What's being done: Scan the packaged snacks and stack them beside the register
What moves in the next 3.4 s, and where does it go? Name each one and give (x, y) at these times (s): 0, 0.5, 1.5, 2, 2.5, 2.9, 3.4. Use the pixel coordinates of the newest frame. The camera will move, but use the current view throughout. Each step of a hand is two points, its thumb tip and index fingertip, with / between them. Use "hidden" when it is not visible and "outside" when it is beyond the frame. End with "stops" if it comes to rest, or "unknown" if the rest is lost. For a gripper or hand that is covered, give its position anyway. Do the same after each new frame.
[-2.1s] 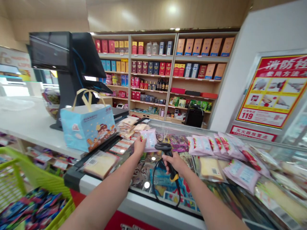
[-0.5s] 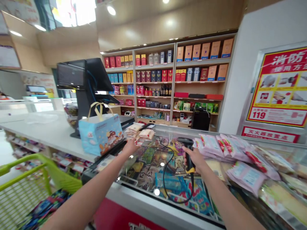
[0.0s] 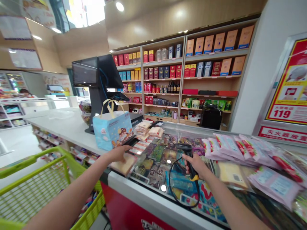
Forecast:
black and yellow barcode scanner: (188, 158) (190, 156) (188, 155) (187, 156) (224, 152) (267, 160) (263, 162)
clear-wrapped sandwich bread: (123, 164) (142, 153) (170, 137) (170, 138) (204, 132) (236, 139) (238, 140)
right hand: (181, 155)/(185, 162) (182, 153)/(187, 160) (181, 154)/(186, 162) (180, 153)/(184, 159) (214, 146)/(219, 152) (253, 151)/(257, 158) (250, 154)/(256, 164)

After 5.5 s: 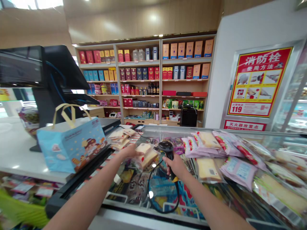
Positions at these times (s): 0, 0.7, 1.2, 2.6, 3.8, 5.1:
black and yellow barcode scanner: (169, 157) (170, 156) (170, 156) (233, 147) (173, 157) (169, 161)
clear-wrapped sandwich bread: (143, 150) (153, 138) (159, 141) (208, 133) (212, 135) (212, 135)
clear-wrapped sandwich bread: (148, 158) (145, 160) (145, 160) (145, 160) (151, 144) (151, 143)
left hand: (142, 154)/(138, 148) (155, 143)/(151, 138) (159, 148)/(156, 140) (212, 138)/(205, 129) (151, 141)/(148, 141) (150, 141)/(147, 142)
right hand: (162, 158)/(166, 157) (163, 156)/(166, 156) (162, 157)/(166, 156) (223, 141)/(226, 147) (166, 155)/(169, 156) (162, 162)/(166, 165)

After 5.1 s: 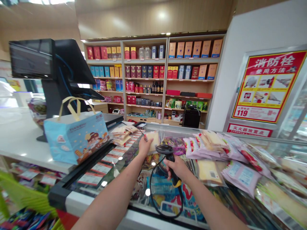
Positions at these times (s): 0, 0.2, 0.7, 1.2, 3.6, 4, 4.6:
black and yellow barcode scanner: (169, 160) (170, 160) (201, 158) (249, 176) (169, 155) (174, 156) (171, 159)
clear-wrapped sandwich bread: (152, 141) (152, 141) (185, 143) (228, 164) (234, 174) stops
left hand: (152, 139)/(148, 140) (152, 139)/(148, 140) (182, 141)/(179, 140) (225, 160)/(217, 153) (147, 141)/(144, 138) (153, 139)/(150, 138) (155, 142)/(151, 139)
right hand: (162, 161)/(166, 164) (162, 160)/(166, 162) (192, 154)/(195, 159) (236, 167)/(240, 171) (162, 154)/(164, 155) (166, 153)/(171, 159) (165, 157)/(169, 165)

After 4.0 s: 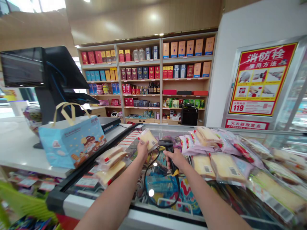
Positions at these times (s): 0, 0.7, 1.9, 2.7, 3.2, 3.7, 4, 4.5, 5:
black and yellow barcode scanner: (169, 154) (167, 157) (262, 173) (202, 162) (172, 154) (172, 157) stops
clear-wrapped sandwich bread: (148, 140) (150, 140) (231, 151) (248, 164) stops
clear-wrapped sandwich bread: (111, 156) (111, 156) (111, 156) (111, 156) (111, 158) (122, 147) (148, 137) (157, 144) (157, 146)
left hand: (150, 140)/(146, 138) (151, 142)/(148, 140) (239, 157)/(236, 146) (148, 144)/(145, 139) (117, 145)/(109, 145) (124, 145)/(120, 142) (149, 136)/(146, 134) (158, 146)/(154, 143) (158, 146)/(155, 142)
right hand: (162, 152)/(166, 157) (161, 156)/(165, 164) (248, 162)/(252, 168) (192, 158)/(196, 161) (164, 153)/(169, 157) (165, 156)/(167, 157) (165, 158)/(165, 157) (164, 156)/(167, 158) (164, 158)/(167, 159)

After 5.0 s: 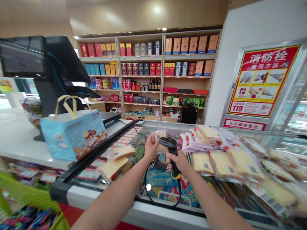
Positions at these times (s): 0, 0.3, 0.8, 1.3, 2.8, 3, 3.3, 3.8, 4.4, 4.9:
black and yellow barcode scanner: (172, 153) (171, 151) (222, 153) (245, 160) (181, 154) (177, 152) (177, 154) (169, 152) (159, 149) (160, 149)
clear-wrapped sandwich bread: (159, 141) (161, 139) (206, 143) (227, 148) (196, 176) stops
clear-wrapped sandwich bread: (122, 151) (122, 151) (122, 151) (122, 151) hidden (124, 150) (145, 132) (149, 139) (141, 138) (141, 138)
left hand: (159, 142)/(156, 138) (160, 142)/(157, 139) (203, 144)/(194, 135) (219, 150)/(216, 141) unknown
right hand: (165, 153)/(168, 155) (164, 152)/(167, 154) (213, 147)/(215, 151) (235, 153)/(236, 157) (176, 154)/(175, 154) (171, 153)/(171, 153) (172, 154)/(171, 153) (162, 147)/(165, 155) (153, 146)/(156, 153) (154, 146)/(158, 153)

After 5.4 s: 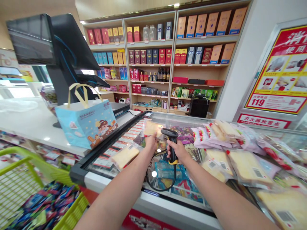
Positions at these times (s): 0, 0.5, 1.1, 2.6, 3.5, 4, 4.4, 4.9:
black and yellow barcode scanner: (172, 142) (184, 143) (277, 162) (174, 142) (172, 147) (179, 145) (233, 154) (300, 179)
clear-wrapped sandwich bread: (152, 130) (163, 130) (252, 142) (283, 175) (283, 175) (283, 175) (283, 175) hidden
clear-wrapped sandwich bread: (125, 156) (125, 156) (125, 156) (138, 148) (161, 130) (166, 131) (213, 135) (273, 161)
left hand: (157, 133)/(153, 128) (167, 133)/(163, 127) (260, 150)/(246, 140) (141, 144)/(138, 140) (163, 135)/(157, 135) (165, 133)/(161, 131) (203, 137)/(198, 132) (243, 150)/(240, 140)
right hand: (166, 141)/(169, 147) (177, 138)/(180, 143) (265, 155)/(264, 157) (167, 140)/(169, 143) (165, 143)/(168, 152) (172, 139)/(175, 146) (223, 146)/(225, 152) (287, 168)/(287, 175)

